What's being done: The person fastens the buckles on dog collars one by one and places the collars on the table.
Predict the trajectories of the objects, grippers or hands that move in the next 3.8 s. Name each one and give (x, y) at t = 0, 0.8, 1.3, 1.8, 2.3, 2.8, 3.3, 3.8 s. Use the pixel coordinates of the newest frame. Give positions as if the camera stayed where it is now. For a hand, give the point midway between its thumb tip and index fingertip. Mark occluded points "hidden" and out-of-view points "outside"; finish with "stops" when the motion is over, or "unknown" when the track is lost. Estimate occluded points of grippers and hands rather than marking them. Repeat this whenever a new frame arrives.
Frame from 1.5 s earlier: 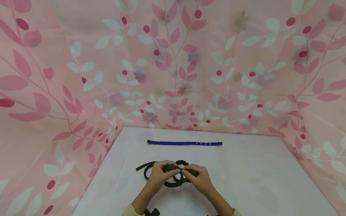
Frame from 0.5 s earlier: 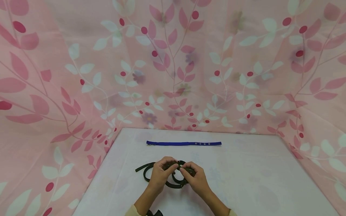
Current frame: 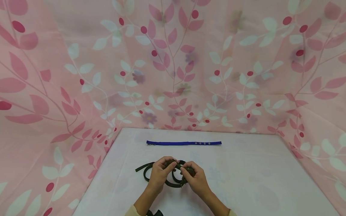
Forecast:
dark green dog collar: (175, 176) (174, 176) (182, 176) (184, 178) (193, 176) (196, 174) (200, 169) (207, 169)
left hand: (175, 162) (168, 158) (164, 157) (164, 159) (179, 171) (190, 172) (194, 166) (203, 173)
right hand: (181, 170) (182, 171) (181, 170) (182, 173) (192, 165) (197, 163) (202, 173) (210, 171)

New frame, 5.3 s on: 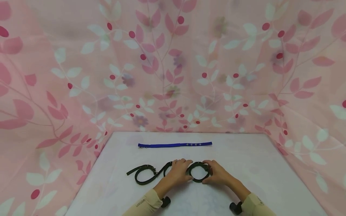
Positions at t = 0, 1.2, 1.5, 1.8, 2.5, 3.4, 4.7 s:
left hand: (192, 170) (148, 147) (148, 146) (149, 148) (141, 154) (142, 156) (147, 146)
right hand: (201, 173) (207, 153) (206, 151) (204, 149) (206, 151) (205, 151) (201, 141)

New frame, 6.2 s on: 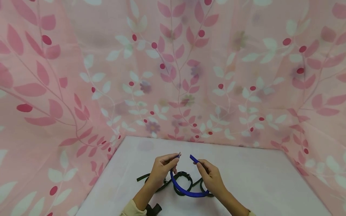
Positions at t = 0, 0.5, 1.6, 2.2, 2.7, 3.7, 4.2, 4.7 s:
blue dog collar: (188, 183) (188, 184) (186, 187) (184, 189) (182, 184) (187, 179) (189, 179) (191, 179)
left hand: (178, 158) (185, 164) (186, 169) (178, 164) (166, 156) (153, 148) stops
right hand: (194, 165) (188, 167) (182, 171) (183, 175) (183, 174) (188, 174) (189, 177) (190, 178)

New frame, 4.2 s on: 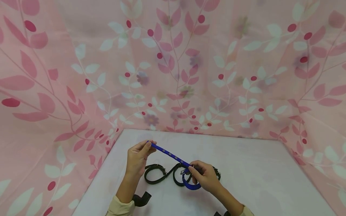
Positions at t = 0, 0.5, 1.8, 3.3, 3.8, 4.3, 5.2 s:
blue dog collar: (189, 172) (190, 172) (192, 173) (193, 171) (188, 172) (185, 173) (183, 180)
left hand: (151, 142) (152, 143) (154, 147) (185, 171) (183, 172) (181, 174) (183, 177)
right hand: (188, 170) (189, 170) (192, 172) (193, 166) (189, 167) (188, 167) (196, 156)

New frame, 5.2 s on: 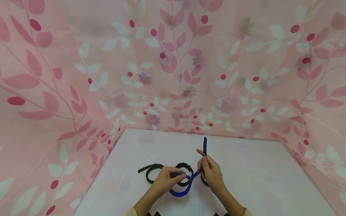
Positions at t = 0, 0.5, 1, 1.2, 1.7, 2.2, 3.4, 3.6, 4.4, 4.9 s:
blue dog collar: (185, 180) (181, 173) (178, 170) (176, 171) (177, 172) (177, 175) stops
left hand: (185, 176) (180, 167) (175, 164) (174, 164) (177, 166) (180, 171) (182, 170) (181, 169) (181, 168) (178, 166)
right hand: (198, 156) (198, 157) (192, 165) (190, 166) (187, 171) (186, 172) (189, 167) (189, 168) (186, 167) (181, 169)

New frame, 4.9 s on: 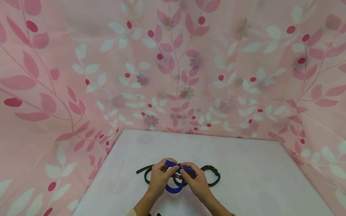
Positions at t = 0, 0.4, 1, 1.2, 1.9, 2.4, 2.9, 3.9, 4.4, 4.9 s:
blue dog collar: (176, 176) (177, 177) (177, 172) (186, 172) (185, 173) (187, 172) (187, 172) (177, 171) (179, 173) (181, 178)
left hand: (177, 166) (177, 165) (170, 159) (160, 153) (157, 153) (171, 160) (185, 171) (177, 165) (180, 171) (183, 174)
right hand: (179, 169) (179, 169) (183, 166) (186, 166) (184, 169) (187, 168) (189, 168) (185, 164) (184, 162) (189, 158)

